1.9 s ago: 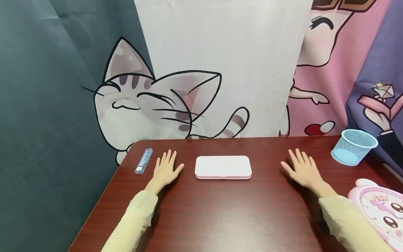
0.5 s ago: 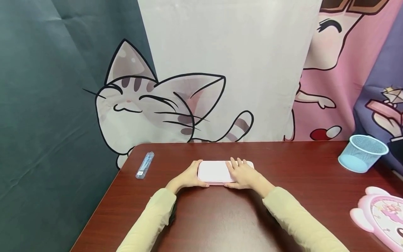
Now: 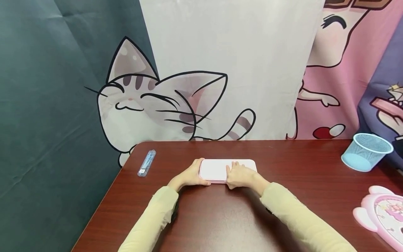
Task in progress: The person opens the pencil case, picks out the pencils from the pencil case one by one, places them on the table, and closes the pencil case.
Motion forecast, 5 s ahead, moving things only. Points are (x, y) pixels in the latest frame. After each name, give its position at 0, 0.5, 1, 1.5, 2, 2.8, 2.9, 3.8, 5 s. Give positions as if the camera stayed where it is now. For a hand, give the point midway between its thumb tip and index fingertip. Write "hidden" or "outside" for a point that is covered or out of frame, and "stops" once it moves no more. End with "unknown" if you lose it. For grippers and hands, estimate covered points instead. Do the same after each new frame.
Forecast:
dark blue pencil: hidden hidden hidden hidden hidden (254, 159) (261, 158) (284, 162) (282, 159)
left hand: (207, 172) (205, 170) (206, 160) (206, 162) stops
right hand: (228, 174) (243, 168) (255, 152) (247, 166) (245, 167) (273, 159) (279, 159) (303, 165) (250, 165)

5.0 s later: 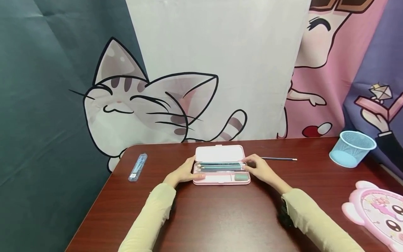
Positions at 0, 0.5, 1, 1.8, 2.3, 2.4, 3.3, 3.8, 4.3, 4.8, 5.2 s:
dark blue pencil: hidden (221, 164) (231, 160) (267, 158) (276, 161) stops
teal pencil: hidden hidden hidden hidden hidden hidden hidden hidden (222, 166) (238, 160) (255, 158)
right hand: (243, 165) (241, 165) (248, 158) (286, 157) (296, 162) (296, 162) (281, 160) (244, 167) (242, 167) (255, 161) (273, 160)

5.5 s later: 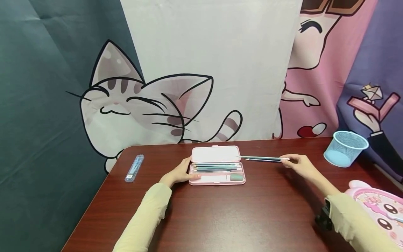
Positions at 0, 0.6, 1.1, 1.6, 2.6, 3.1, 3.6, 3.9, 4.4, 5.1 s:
teal pencil: (264, 158) (273, 162) (271, 162) stops
green pencil: hidden hidden hidden hidden hidden (217, 166) (220, 165) (226, 162) (246, 160) (273, 164)
right hand: (283, 160) (292, 165) (289, 164) (289, 164) (238, 167) (236, 168) (239, 164) (244, 163) (264, 161) (293, 165)

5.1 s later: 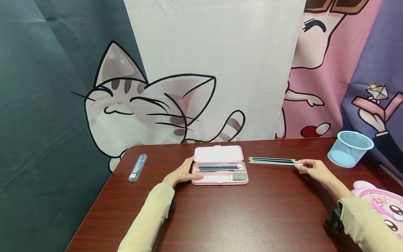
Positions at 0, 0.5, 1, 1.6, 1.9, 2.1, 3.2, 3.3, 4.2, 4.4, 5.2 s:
dark blue pencil: hidden hidden hidden hidden hidden (220, 165) (231, 165) (233, 164) (273, 164) stops
right hand: (296, 166) (294, 168) (287, 162) (245, 165) (239, 167) (236, 169) (243, 166) (246, 166) (289, 166) stops

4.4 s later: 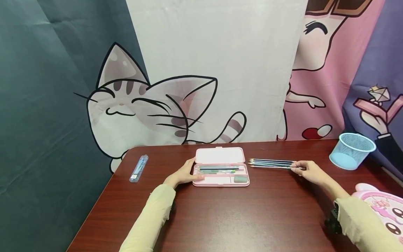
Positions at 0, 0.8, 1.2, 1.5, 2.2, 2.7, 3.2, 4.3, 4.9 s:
dark blue pencil: hidden hidden hidden hidden (221, 167) (231, 165) (255, 165) (276, 170) (276, 169)
right hand: (292, 170) (291, 170) (280, 167) (255, 165) (237, 169) (247, 166) (271, 167) (294, 174) (274, 168)

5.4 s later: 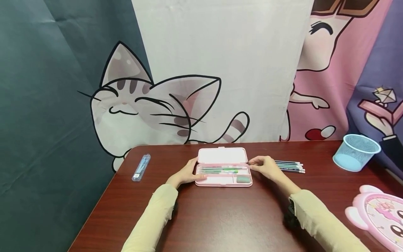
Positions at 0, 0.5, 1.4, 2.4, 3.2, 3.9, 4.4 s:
green pencil: (224, 169) (224, 169) (245, 163) (281, 167) (277, 171) stops
right hand: (250, 166) (239, 169) (258, 164) (297, 168) (296, 176) (275, 166) (247, 157)

